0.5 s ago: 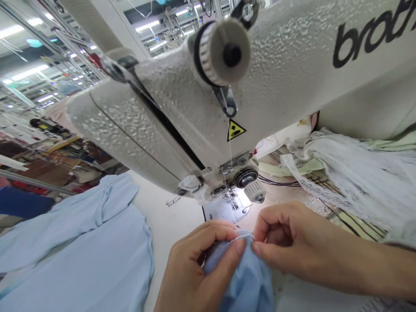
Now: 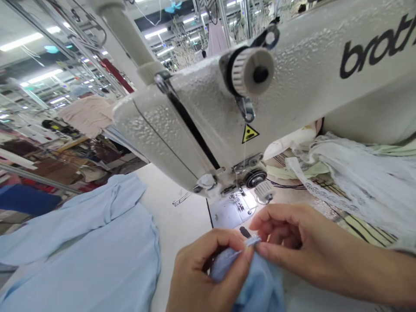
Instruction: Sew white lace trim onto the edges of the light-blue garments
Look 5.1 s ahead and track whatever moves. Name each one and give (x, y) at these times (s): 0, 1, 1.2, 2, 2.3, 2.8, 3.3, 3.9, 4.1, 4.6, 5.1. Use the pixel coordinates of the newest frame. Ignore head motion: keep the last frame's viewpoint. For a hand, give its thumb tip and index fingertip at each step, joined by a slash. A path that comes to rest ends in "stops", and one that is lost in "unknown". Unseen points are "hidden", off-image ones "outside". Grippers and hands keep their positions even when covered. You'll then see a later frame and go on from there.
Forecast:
light-blue garment: (255, 283) (256, 280) (257, 280) (248, 253) (243, 250) (241, 253) (240, 248) (250, 246) (243, 253) (240, 257) (243, 254)
left hand: (248, 249)/(245, 256) (247, 248)/(257, 241) (248, 249)/(258, 241) (237, 213)/(237, 227) (231, 209)/(213, 228) (230, 212)/(221, 227) (224, 214)/(216, 225) (247, 237)/(247, 226) (237, 234)/(243, 230) (241, 228)/(235, 225) (222, 215)/(223, 217)
right hand: (256, 251)/(253, 247) (255, 247)/(258, 261) (256, 245)/(261, 261) (256, 211)/(258, 220) (252, 206)/(258, 212) (251, 204)/(258, 213) (252, 205)/(261, 214) (258, 222)/(264, 226) (280, 244)/(273, 253) (278, 239)/(268, 248) (274, 240)/(261, 243)

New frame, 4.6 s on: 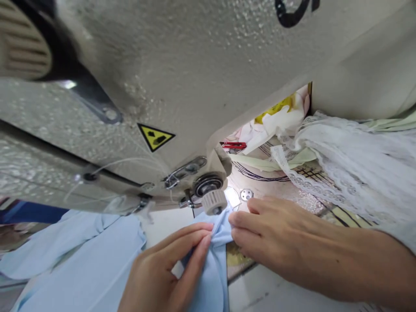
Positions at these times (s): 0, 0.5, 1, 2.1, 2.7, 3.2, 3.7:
light-blue garment: (213, 269) (217, 265) (213, 264) (203, 222) (204, 214) (186, 286) (202, 255)
left hand: (216, 236)/(214, 230) (196, 223)/(200, 224) (193, 220)/(198, 232) (227, 242)/(232, 224) (217, 239)/(228, 228) (205, 218)/(214, 210) (191, 245)/(183, 227)
right hand: (255, 245)/(247, 254) (249, 247)/(239, 249) (254, 248)/(239, 250) (240, 222)/(240, 225) (240, 217)/(238, 216) (242, 216)/(248, 218) (241, 219)/(245, 226)

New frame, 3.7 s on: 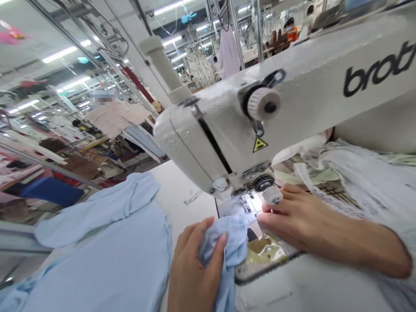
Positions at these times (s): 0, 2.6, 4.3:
light-blue garment: (229, 247) outside hidden
left hand: (220, 236)/(212, 219) outside unknown
right hand: (270, 219)/(271, 227) outside/(258, 302) unknown

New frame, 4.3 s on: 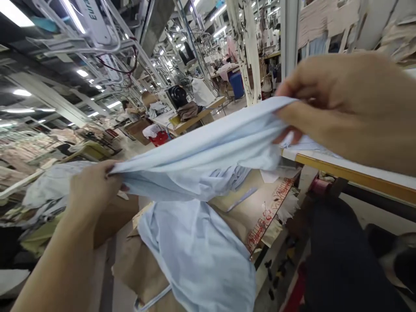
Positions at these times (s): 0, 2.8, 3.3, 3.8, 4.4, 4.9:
light-blue garment: hidden (375, 101) outside outside outside outside
left hand: (119, 172)/(128, 170) (317, 81)/(311, 84) unknown
right hand: (285, 113)/(279, 120) outside unknown

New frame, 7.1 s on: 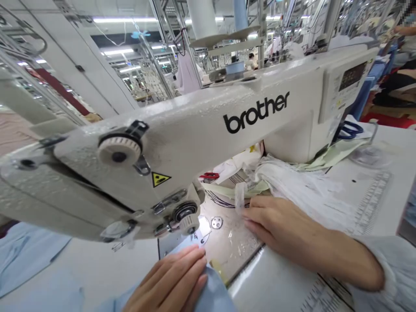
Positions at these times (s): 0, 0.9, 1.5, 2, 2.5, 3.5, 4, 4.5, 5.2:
white lace strip: (240, 201) (220, 260) (241, 265) (255, 301) (229, 289) (218, 283) (210, 282) (205, 292) (208, 293)
right hand: (252, 222)/(250, 227) (260, 227)/(248, 225) (304, 278)/(274, 262) (227, 264)/(219, 277) (211, 270)/(200, 275) (207, 274)/(191, 282) (214, 265)/(206, 266) (216, 272)/(208, 269) (220, 277)/(202, 270)

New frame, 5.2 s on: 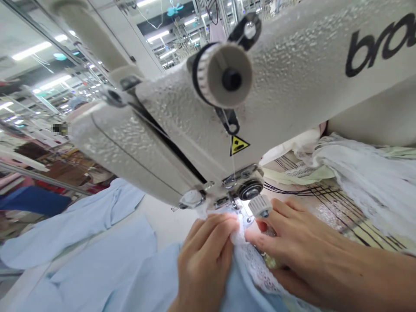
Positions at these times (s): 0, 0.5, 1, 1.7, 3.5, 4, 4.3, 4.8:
light-blue garment: (235, 290) (236, 285) (234, 282) (235, 286) hidden (193, 254) (191, 256) (173, 257)
white lace strip: (259, 269) (255, 270) (255, 267) (258, 266) (263, 283) (266, 295) (268, 293) (261, 268)
left hand: (227, 233)/(238, 232) (228, 242)/(242, 232) (228, 240)/(241, 229) (229, 234)/(242, 226) unknown
right hand: (274, 259)/(253, 247) (270, 264)/(256, 250) (270, 266)/(258, 250) (278, 252)/(259, 246) (273, 285)/(262, 263) (288, 292)/(275, 284) (292, 294)/(276, 288) (270, 266)/(258, 257)

